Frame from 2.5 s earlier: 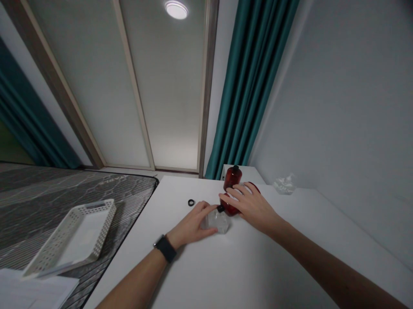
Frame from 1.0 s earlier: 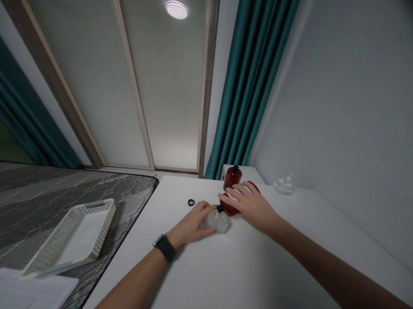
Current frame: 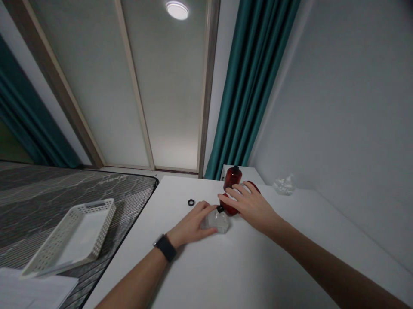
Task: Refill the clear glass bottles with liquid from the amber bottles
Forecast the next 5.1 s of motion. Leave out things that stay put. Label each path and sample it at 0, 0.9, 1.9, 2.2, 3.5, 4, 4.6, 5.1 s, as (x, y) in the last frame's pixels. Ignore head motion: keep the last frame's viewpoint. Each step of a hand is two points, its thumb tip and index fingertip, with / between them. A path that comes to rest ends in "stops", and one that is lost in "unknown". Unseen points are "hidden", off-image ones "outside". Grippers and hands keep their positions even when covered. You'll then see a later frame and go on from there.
amber bottle: (237, 200) (236, 199) (236, 199) (236, 199) (236, 199) (235, 203) (243, 208) (251, 205)
right hand: (234, 200)/(221, 197) (232, 201)/(220, 197) (231, 200)/(220, 197) (231, 200)/(219, 197) (231, 200)/(219, 197) (238, 207)/(222, 195) (239, 207)/(245, 191) (248, 202)/(258, 190)

